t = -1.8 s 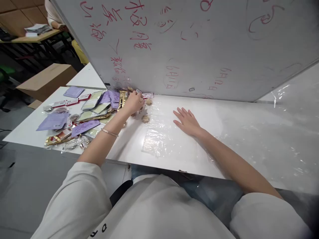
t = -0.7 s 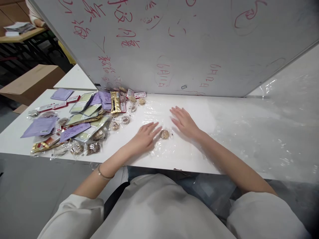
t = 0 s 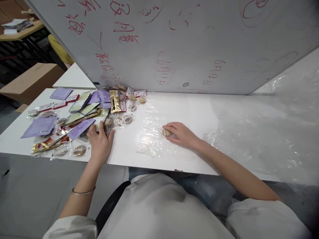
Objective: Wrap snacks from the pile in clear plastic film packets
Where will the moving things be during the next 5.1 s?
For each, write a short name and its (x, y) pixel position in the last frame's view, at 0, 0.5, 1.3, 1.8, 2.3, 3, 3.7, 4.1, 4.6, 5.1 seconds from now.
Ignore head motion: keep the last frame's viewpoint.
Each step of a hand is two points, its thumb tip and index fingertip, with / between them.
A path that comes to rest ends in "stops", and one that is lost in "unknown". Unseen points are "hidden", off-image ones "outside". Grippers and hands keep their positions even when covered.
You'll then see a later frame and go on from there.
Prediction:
clear plastic film sheet: (157, 131) (157, 131) (157, 131) (157, 131) (157, 131) (163, 133) (164, 129) (168, 129) (167, 132) (168, 127)
wrapped round golden snack: (166, 132) (167, 131) (171, 131) (172, 132) (173, 133) (169, 137) (173, 133) (173, 132) (174, 130) (175, 129)
wrapped round tan snack: (79, 151) hidden hidden (160, 133) (162, 136) (160, 138) (159, 132) (160, 130) (161, 128) (161, 127)
wrapped square brown snack: (92, 148) (92, 148) (117, 126) (119, 130) stops
small purple sachet: (81, 129) (82, 127) (100, 111) stops
left hand: (113, 130)/(101, 122) (98, 139)/(58, 135) (115, 130)/(100, 121) (156, 128)/(158, 122) (144, 158)/(151, 140) (154, 139)/(159, 139) (153, 122)/(151, 116) (165, 137)/(164, 126) (160, 140)/(165, 130) (160, 124)/(158, 118)
right hand: (167, 137)/(162, 129) (167, 136)/(162, 128) (169, 135)/(166, 125) (170, 137)/(167, 129) (185, 162)/(177, 134) (174, 151)/(167, 138) (170, 125)/(179, 128) (172, 133)/(172, 119) (177, 138)/(170, 130) (178, 124)/(182, 120)

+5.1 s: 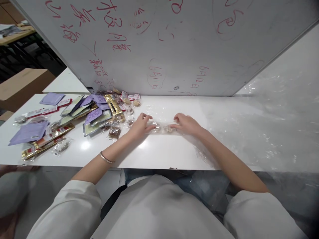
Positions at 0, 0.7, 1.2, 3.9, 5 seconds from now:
clear plastic film sheet: hidden hidden hidden (204, 143) (164, 129)
left hand: (154, 125)/(152, 120) (155, 126)/(156, 123) (152, 129)/(151, 130) (177, 121)/(179, 120) (36, 132)/(14, 133)
right hand: (171, 125)/(174, 121) (173, 127)/(174, 123) (170, 130)/(171, 127) (191, 112)/(193, 111) (162, 125)/(162, 114)

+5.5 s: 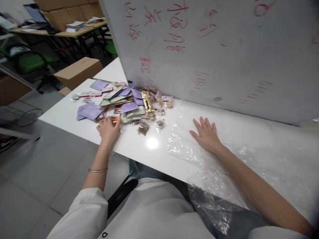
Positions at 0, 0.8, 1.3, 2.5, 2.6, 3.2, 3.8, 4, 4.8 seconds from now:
clear plastic film sheet: (187, 136) (187, 136) (187, 136) (187, 136) (187, 136) (187, 136) (193, 136) (194, 134) (196, 131)
wrapped round dark snack: (160, 124) (160, 124) (160, 124) (201, 143) (201, 143) (200, 142) (200, 138) (202, 137) (200, 131)
wrapped square brown snack: (143, 128) (143, 128) (143, 128) hidden hidden (188, 144) (189, 137) (190, 133) hidden
large purple sachet: (87, 112) (94, 115) (102, 118) (107, 120) stops
purple sachet with white label: (93, 112) (108, 116) (122, 113) (129, 118) stops
long gold and red packet: (115, 121) (126, 132) stops
left hand: (120, 120)/(113, 118) (106, 112)/(101, 111) (129, 113)/(116, 111) (177, 141)/(182, 136) (187, 146)/(194, 144) (186, 149)/(194, 143) (191, 136)/(183, 141) (193, 128)/(186, 132) (183, 132)/(199, 124)
right hand: (190, 130)/(193, 120) (191, 131)/(194, 121) (191, 130)/(194, 120) (198, 146)/(197, 137) (200, 148)/(197, 137) (209, 155)/(202, 154) (212, 135)/(219, 149) (210, 130)/(214, 142) (209, 125)/(214, 115)

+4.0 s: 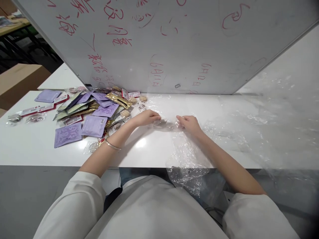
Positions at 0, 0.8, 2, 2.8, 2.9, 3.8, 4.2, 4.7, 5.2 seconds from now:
clear plastic film sheet: (168, 123) (169, 120) (167, 119) (169, 120) (167, 118) (168, 113) (166, 110) (163, 111) (164, 116)
wrapped round dark snack: (172, 124) (170, 119) (171, 117) hidden hidden hidden hidden hidden hidden
left hand: (161, 118)/(158, 124) (155, 124)/(167, 114) (158, 120)/(156, 113) (155, 119)/(158, 115) (155, 116)/(155, 112) (150, 118)/(158, 106) (147, 114)/(152, 97) (157, 115)/(155, 99) (155, 107)/(162, 102)
right hand: (177, 116)/(182, 126) (175, 112)/(177, 102) (180, 116)/(180, 114) (181, 123)/(177, 112) (181, 118)/(178, 112) (181, 116)/(178, 104) (176, 113)/(179, 96) (167, 104)/(162, 106) (159, 111)/(157, 109)

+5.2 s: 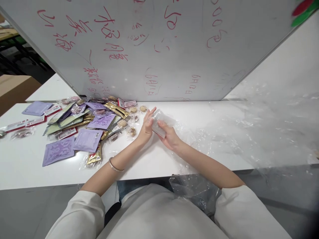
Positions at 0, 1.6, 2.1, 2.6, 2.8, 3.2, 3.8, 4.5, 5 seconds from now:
clear plastic film sheet: hidden (191, 140) (178, 136) (156, 125) (165, 127) (161, 135) (162, 142) (169, 138) (165, 143)
left hand: (153, 117)/(159, 111) (161, 126)/(160, 122) (162, 128)/(160, 128) (147, 114)/(144, 117) (148, 115)/(141, 116) (140, 116)/(141, 115) (143, 117)/(144, 114) (152, 142)/(154, 132) (132, 131)/(132, 133)
right hand: (158, 121)/(155, 119) (210, 102)/(213, 107) (172, 103)/(175, 105) (176, 118)/(179, 118) (183, 107)/(185, 109) (178, 126)/(170, 118) (191, 173)/(183, 182) (165, 129)/(163, 116) (168, 122)/(167, 112)

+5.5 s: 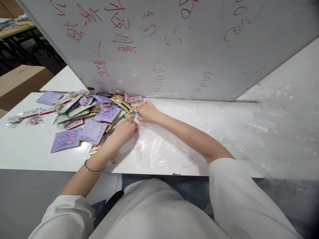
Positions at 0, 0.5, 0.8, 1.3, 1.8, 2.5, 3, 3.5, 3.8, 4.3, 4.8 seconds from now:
clear plastic film sheet: (172, 143) (172, 143) (172, 143) (172, 143) (172, 143) (172, 143) (180, 141) (175, 135) stops
wrapped round golden snack: (136, 126) (136, 126) (136, 126) (136, 126) (136, 126) (136, 126) (153, 132) (167, 137) (167, 135) (167, 135) (163, 139)
small wrapped dark snack: (151, 113) (163, 113) (172, 113) (178, 135) (180, 135) (180, 135) (180, 135) (180, 134) (180, 132) (179, 133) (177, 140)
wrapped round pale snack: (128, 117) (128, 117) (128, 117) (128, 117) (128, 117) (128, 117) (128, 117) (168, 132) (168, 129) (167, 130) (165, 132)
left hand: (136, 128)/(135, 128) (122, 120)/(121, 122) (160, 141)/(166, 134) (132, 121)/(126, 117) (130, 123)/(127, 125) (160, 140)/(174, 137) (146, 143)/(153, 137) (145, 121)/(144, 123) (142, 127)/(143, 124) (152, 134)/(160, 131) (146, 130)/(147, 123)
right hand: (138, 118)/(139, 113) (134, 109)/(135, 107) (164, 109)/(167, 106) (178, 127)/(178, 124) (195, 135)/(192, 135) (186, 160)/(184, 159) (185, 146)/(181, 138) (199, 127)/(195, 128) (202, 126)/(200, 125) (190, 137)/(181, 131) (192, 134)/(192, 130)

